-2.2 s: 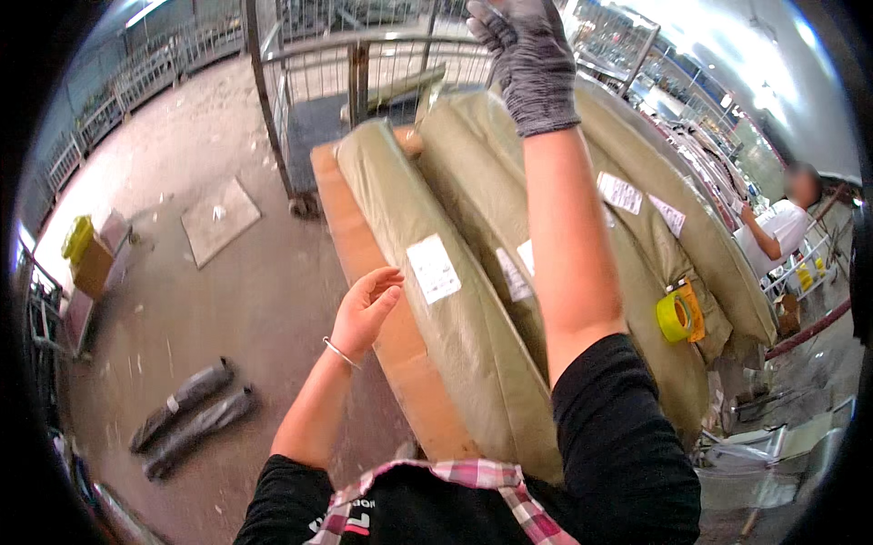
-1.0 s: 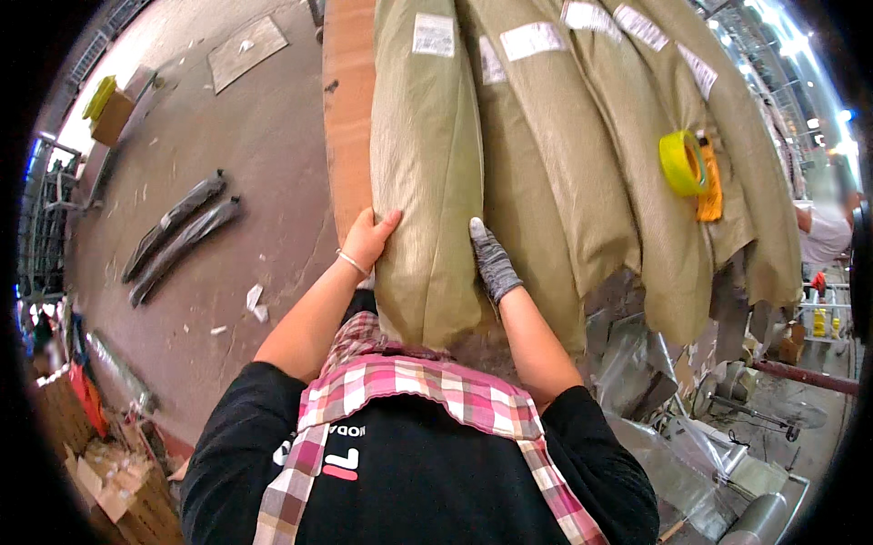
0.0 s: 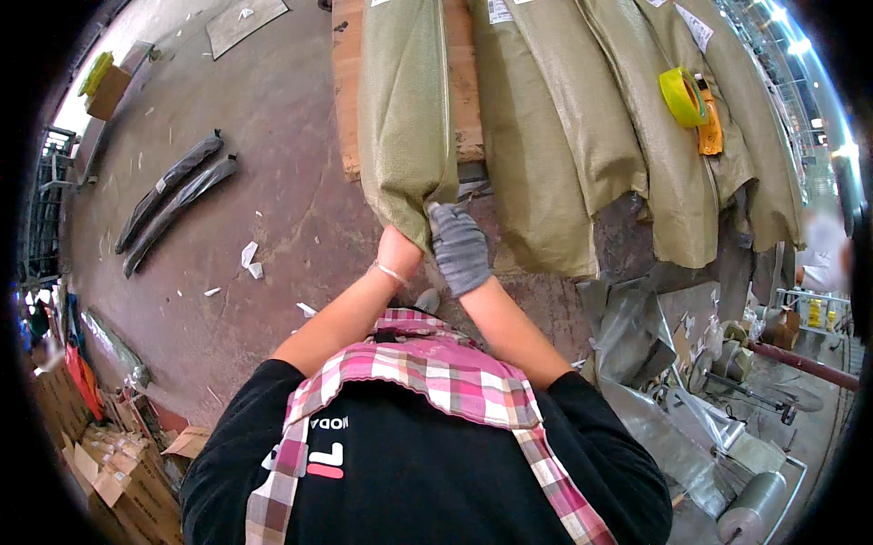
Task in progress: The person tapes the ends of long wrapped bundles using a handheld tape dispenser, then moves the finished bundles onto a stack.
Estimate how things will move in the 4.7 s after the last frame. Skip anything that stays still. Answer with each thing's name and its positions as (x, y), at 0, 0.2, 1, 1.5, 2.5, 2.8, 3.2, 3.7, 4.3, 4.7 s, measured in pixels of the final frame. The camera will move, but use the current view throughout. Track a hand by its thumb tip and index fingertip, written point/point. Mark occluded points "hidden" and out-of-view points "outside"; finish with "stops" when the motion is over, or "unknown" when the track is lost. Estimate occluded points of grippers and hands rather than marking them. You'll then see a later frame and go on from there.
yellow tape dispenser: (690, 105) (690, 105) (690, 105) (690, 105) (685, 111) (684, 148) (547, 256) (488, 297) (441, 238) (457, 288)
long olive wrapped bundle: (406, 89) (406, 83) (415, 73) (428, 78) (436, 41) (452, 37) (447, 65) (447, 65) (435, 73) (432, 67)
left hand: (429, 228)/(428, 213) (389, 240)/(383, 239) (406, 151)/(430, 130) (414, 218)/(443, 181) (416, 211)/(436, 186) (457, 233)/(462, 169) (514, 274)/(515, 222) (448, 245)/(456, 260) (434, 146)/(406, 116) (431, 150)/(406, 112)
right hand: (433, 220)/(433, 210) (422, 222)/(423, 200) (430, 206)/(428, 202) (433, 225)/(434, 203) (687, 113)/(705, 119) (690, 156)/(716, 149) (540, 288)/(559, 222) (483, 316)/(486, 277) (434, 260)/(454, 239) (446, 306)/(484, 284)

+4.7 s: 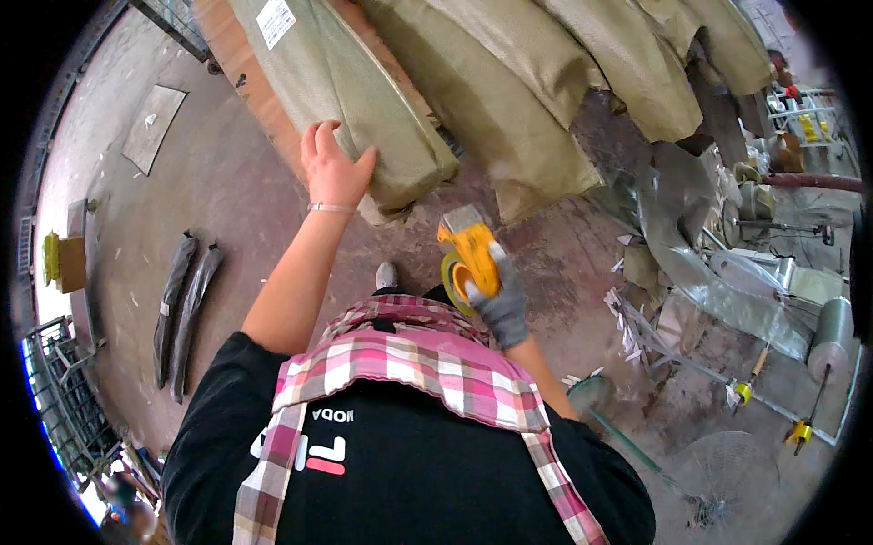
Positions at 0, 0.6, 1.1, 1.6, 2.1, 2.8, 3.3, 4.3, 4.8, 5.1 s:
yellow tape dispenser: (469, 262) (467, 285) (451, 226) (474, 206) (518, 245) (453, 288) (452, 224) (386, 287) (364, 279) (355, 275)
long olive wrapped bundle: (334, 75) (335, 70) (331, 66) (332, 78) (324, 115) (324, 115) (323, 121) (370, 64) (324, 91) (348, 72)
left hand: (379, 147)/(337, 127) (367, 164)/(355, 174) (358, 166)/(347, 187) (362, 202)/(389, 211) (318, 219)/(305, 220) (390, 277)/(397, 286) (348, 267)/(338, 261) (457, 173)/(484, 138) (364, 223)/(384, 200) (406, 177)/(432, 150)
right hand: (469, 280)/(493, 243) (468, 310)/(477, 278) (449, 212)/(465, 188) (475, 224)/(502, 180) (524, 284)/(566, 223) (489, 308)/(470, 257) (461, 217)/(448, 195) (361, 309)/(370, 280) (399, 252)/(415, 246) (342, 281)/(352, 260)

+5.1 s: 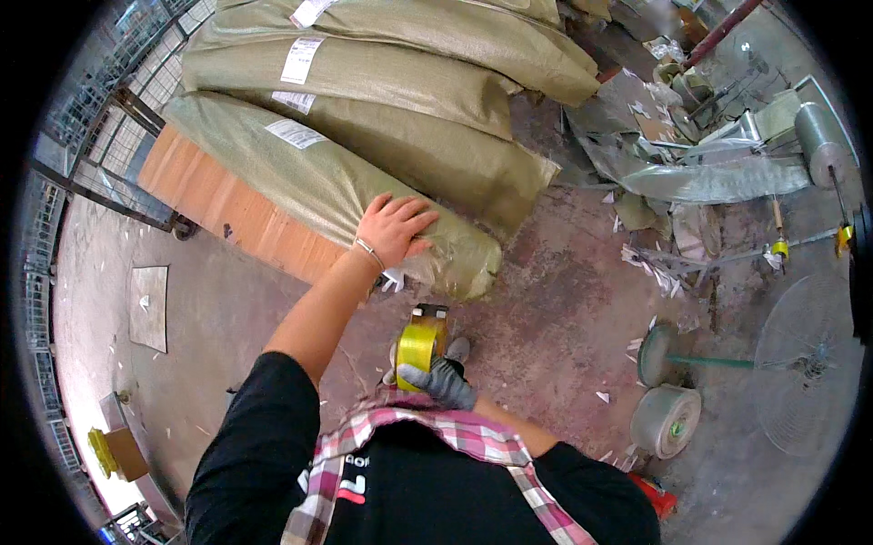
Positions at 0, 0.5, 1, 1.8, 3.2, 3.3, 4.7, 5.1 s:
yellow tape dispenser: (421, 347) (473, 207) outside (497, 3) (523, 6) outside (415, 42) (415, 42)
long olive wrapped bundle: (327, 180) (303, 197) (303, 195) (271, 189) hidden hidden hidden hidden
long olive wrapped bundle: (436, 30) (436, 30) (436, 30) (436, 30) outside outside (260, 191) (286, 201)
left hand: (426, 244)/(435, 212) (398, 288)/(409, 264) (399, 287)/(415, 266) (235, 196)/(252, 174) (438, 31)/(442, 51) (431, 28)/(431, 42) (332, 260)/(334, 256) (322, 225)/(315, 223)
right hand: (414, 356)/(412, 336) (464, 206)/(463, 187) (453, 31)/(454, 6) (480, 227)/(477, 240) (522, 41)/(527, 3) (551, 35)/outside (418, 261)/(418, 211) (432, 234)/(434, 214)

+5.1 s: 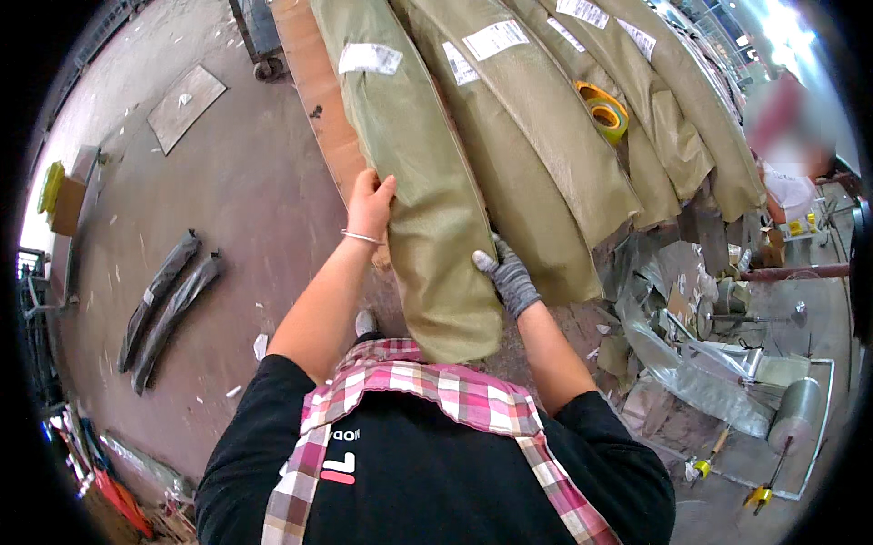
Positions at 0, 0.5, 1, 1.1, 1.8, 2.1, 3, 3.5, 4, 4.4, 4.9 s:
yellow tape dispenser: (603, 112) (603, 112) (603, 112) (603, 112) (603, 112) (603, 112) (606, 119) (638, 177) (543, 359) (523, 379) (477, 344)
long olive wrapped bundle: (409, 150) (394, 185) (395, 172) (396, 175) (403, 158) (405, 154) (398, 142) (409, 137) (420, 175) (420, 175) (419, 165)
left hand: (397, 182)/(390, 175) (389, 329)/(385, 318) (392, 322)/(387, 299) (407, 339)/(410, 318) (430, 274)/(453, 257) (438, 277)/(460, 259) (438, 300)/(455, 286) (494, 306)/(483, 245) (495, 367)/(494, 313) (479, 355)/(472, 357) (415, 243)/(385, 229)
right hand: (473, 259)/(482, 243) (478, 290)/(478, 277) (459, 283)/(466, 266) (455, 307)/(453, 291) (435, 314)/(430, 295) (418, 307)/(417, 289) (600, 120)/(628, 129) (618, 190)/(623, 187) (511, 371)/(528, 319) (494, 380)/(501, 344) (461, 368)/(472, 334)

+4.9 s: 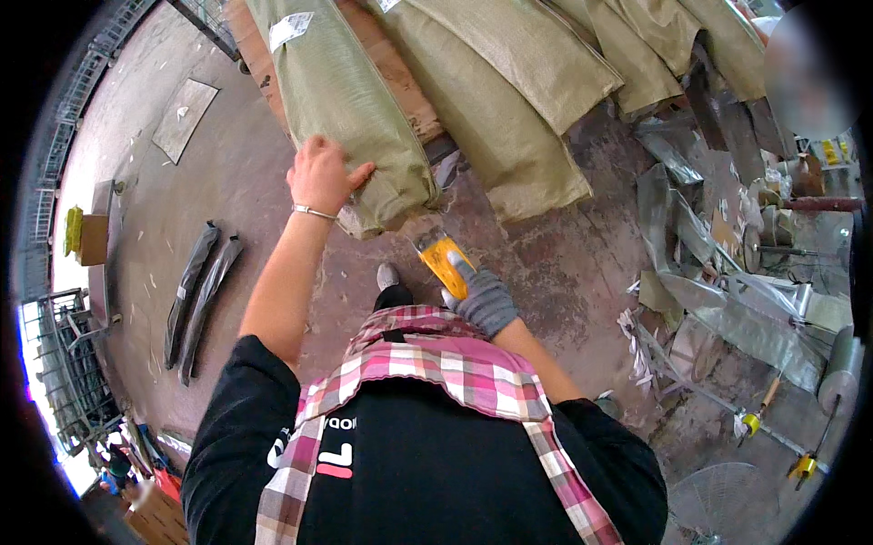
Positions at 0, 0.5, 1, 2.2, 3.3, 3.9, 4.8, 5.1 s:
yellow tape dispenser: (445, 263) (488, 320) (463, 269) (437, 256) (469, 267) (470, 194) (492, 254) (502, 262)
long olive wrapped bundle: (341, 89) (355, 109) (357, 101) (361, 98) (334, 124) (340, 128) (492, 94) (493, 95)
left hand: (363, 166)/(333, 160) (387, 191)/(374, 188) (390, 182)/(363, 178) (362, 182)/(336, 184) (412, 256)/(430, 271) (341, 261)/(335, 268) (512, 208)/(570, 183) (523, 210)/(577, 183)
right hand: (449, 299)/(458, 259) (486, 352)/(488, 316) (460, 259)/(470, 239) (433, 245)/(442, 218) (498, 285)/(501, 247) (499, 188)/(488, 167) (459, 278)/(472, 263) (465, 260)/(488, 245)

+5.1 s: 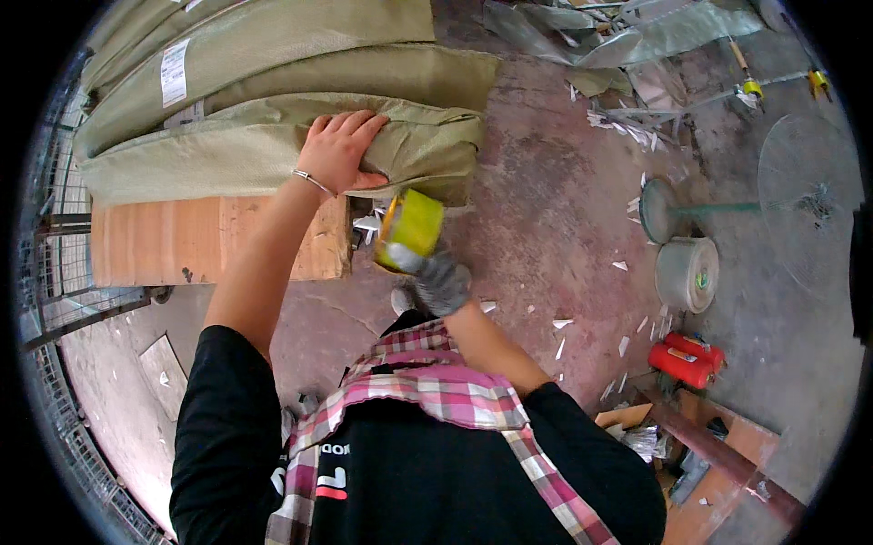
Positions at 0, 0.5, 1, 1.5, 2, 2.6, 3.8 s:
yellow tape dispenser: (406, 232) (470, 109) (434, 255) (462, 63) (413, 53) outside outside
long olive wrapped bundle: (266, 147) (265, 198) (271, 191) (252, 221) (225, 218) (229, 219) hidden
left hand: (381, 177)/(387, 114) (360, 272)/(363, 239) (376, 214)/(360, 169) (356, 266)/(348, 238) (364, 264)/(362, 232) (217, 268)/(219, 263) (120, 282)/(122, 268)
right hand: (385, 262)/(388, 230) (510, 62)/(471, 64) (416, 225)/(420, 203) (463, 68)/(452, 54) (382, 76)/(386, 32) (429, 171)/(433, 186) (131, 178)/(130, 176)

